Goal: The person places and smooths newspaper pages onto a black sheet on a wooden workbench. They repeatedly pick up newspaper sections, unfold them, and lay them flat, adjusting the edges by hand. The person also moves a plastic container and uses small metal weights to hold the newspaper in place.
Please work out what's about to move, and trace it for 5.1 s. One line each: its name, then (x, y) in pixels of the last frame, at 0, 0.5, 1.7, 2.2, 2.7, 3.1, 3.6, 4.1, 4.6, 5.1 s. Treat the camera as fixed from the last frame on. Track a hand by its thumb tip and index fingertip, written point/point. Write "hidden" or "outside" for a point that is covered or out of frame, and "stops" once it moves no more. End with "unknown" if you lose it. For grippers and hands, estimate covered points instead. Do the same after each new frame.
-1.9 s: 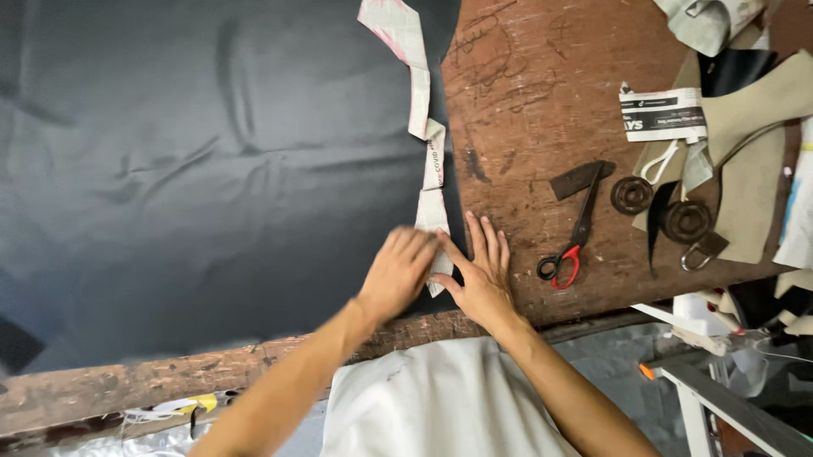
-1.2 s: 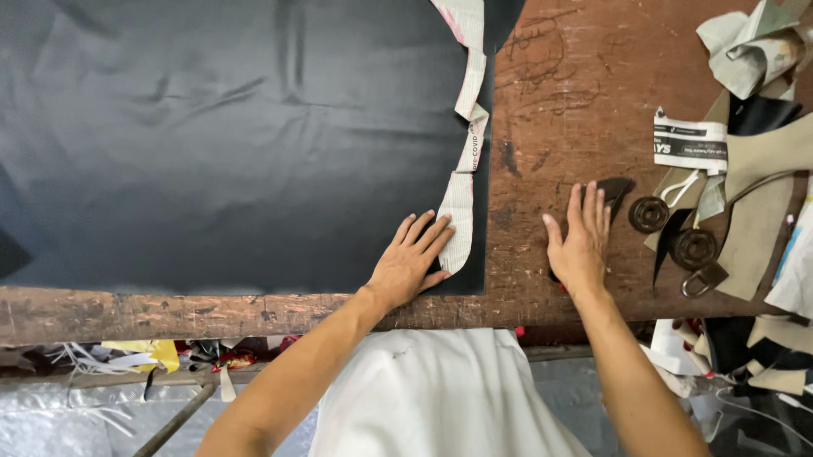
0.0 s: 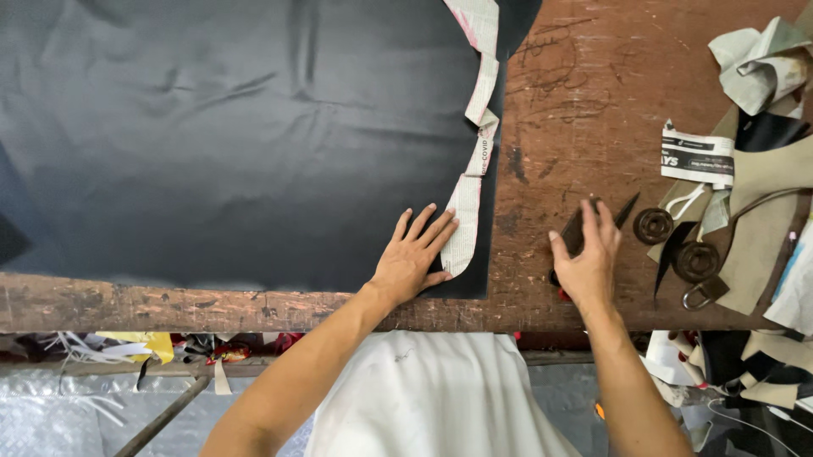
long curved newspaper pattern: (483, 150) (483, 150) (483, 150) (475, 148) (467, 131) (477, 140) (479, 137) (481, 133) stops
flat pointed dark metal weight: (575, 228) (561, 223) (456, 233) stops
left hand: (451, 278)/(456, 220) (451, 277)/(455, 218) (447, 274)/(448, 208) (462, 243)/(460, 205) (468, 159)/(478, 128) (479, 140)/(487, 98) (483, 151)/(491, 85) (478, 162)/(486, 79) (476, 158)/(484, 77) (474, 156)/(484, 76)
right hand: (555, 237)/(588, 201) (550, 231)/(584, 206) (463, 261)/(470, 230) (464, 254)/(473, 224) (481, 237)/(489, 211) (479, 229)/(490, 204) (471, 221)/(481, 195) (455, 250)/(471, 213) (454, 249)/(469, 212) (446, 252)/(470, 209)

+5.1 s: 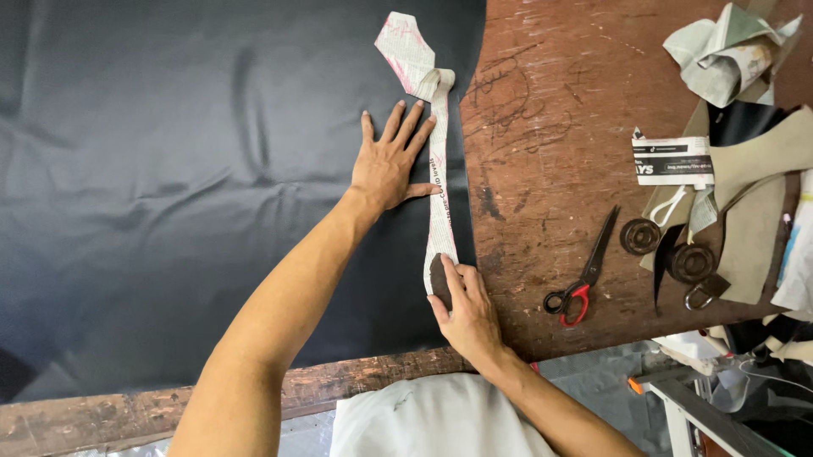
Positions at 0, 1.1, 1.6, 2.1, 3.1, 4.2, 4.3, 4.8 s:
long curved newspaper pattern: (438, 169) (435, 151) (430, 126) (426, 126) (425, 133) (434, 144) stops
left hand: (441, 197)/(433, 116) (429, 187)/(431, 104) (423, 190)/(425, 98) (418, 197)/(423, 99) (422, 198)/(423, 97) (427, 194)/(433, 94) stops
right hand: (431, 301)/(444, 256) (429, 92)/(447, 25) (419, 27)/outside (433, 49)/outside (440, 121)/(432, 81) (640, 261)/(661, 231) (628, 258)/(650, 220) (618, 243)/(652, 208)

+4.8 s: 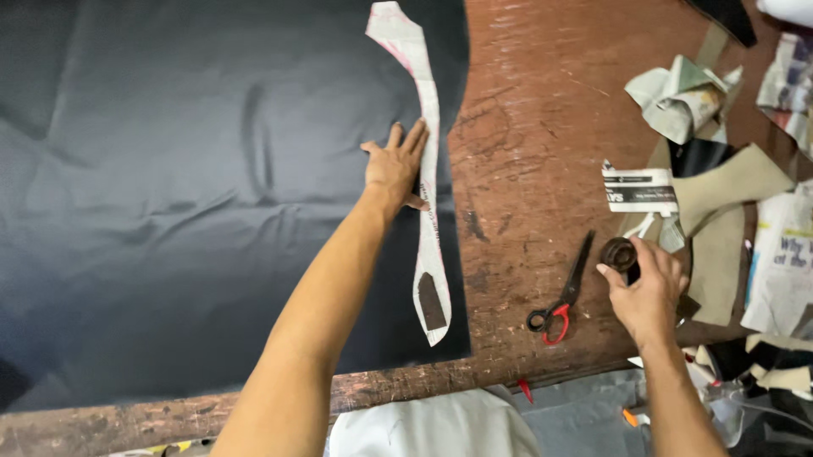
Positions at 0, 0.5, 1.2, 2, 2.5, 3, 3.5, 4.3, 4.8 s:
long curved newspaper pattern: (429, 175) (429, 175) (429, 175) (435, 187) (447, 195) (447, 195) (447, 195) (447, 195) (436, 203)
flat pointed dark metal weight: (431, 302) (431, 302) (431, 302) (431, 302) (431, 302) (431, 302) (431, 302) (420, 357) (417, 364)
round metal bearing weight: (619, 255) (457, 196) (442, 205) stops
rusty padlock: (686, 307) (686, 307) (686, 307) (711, 343) (588, 166) (419, 75) (414, 67) stops
left hand: (421, 215)/(426, 126) (417, 208)/(421, 121) (417, 160)/(428, 132) (429, 126)/(427, 89) (436, 137)/(415, 73) (434, 139)/(391, 68) (412, 148)/(380, 103) (419, 377)/(407, 340) (431, 383)/(407, 337)
right hand: (597, 267)/(627, 235) (451, 216)/(456, 170) (565, 257)/(580, 231) (695, 338)/(719, 330) (573, 175)/(578, 148) (399, 73)/(401, 52) (509, 177)/(521, 151) (438, 374)/(426, 337) (436, 383)/(414, 323)

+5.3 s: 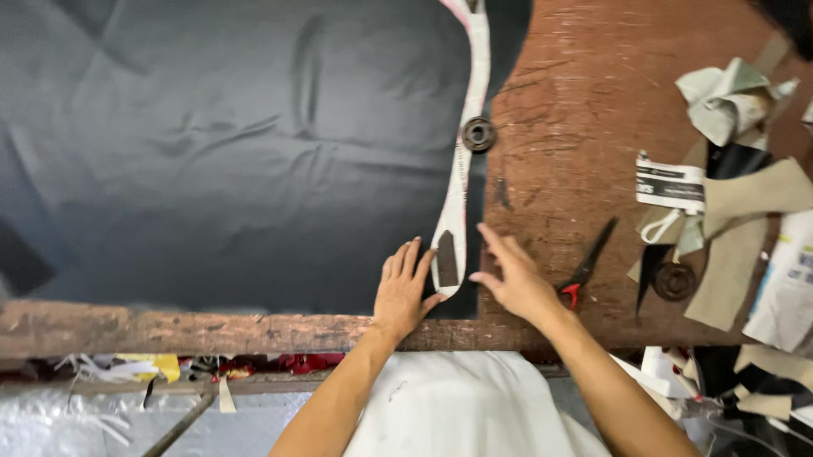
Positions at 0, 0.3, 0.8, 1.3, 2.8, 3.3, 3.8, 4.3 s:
left hand: (445, 298)/(432, 249) (445, 296)/(430, 248) (456, 296)/(442, 250) (453, 293)/(438, 254) (433, 273)/(416, 245) (439, 260)/(421, 232) (412, 260)/(396, 235) (348, 277)/(339, 259)
right hand: (477, 282)/(484, 227) (608, 290)/(619, 275) (670, 276)/(678, 270) (692, 225)/(702, 212) (740, 174)/(778, 147) unknown

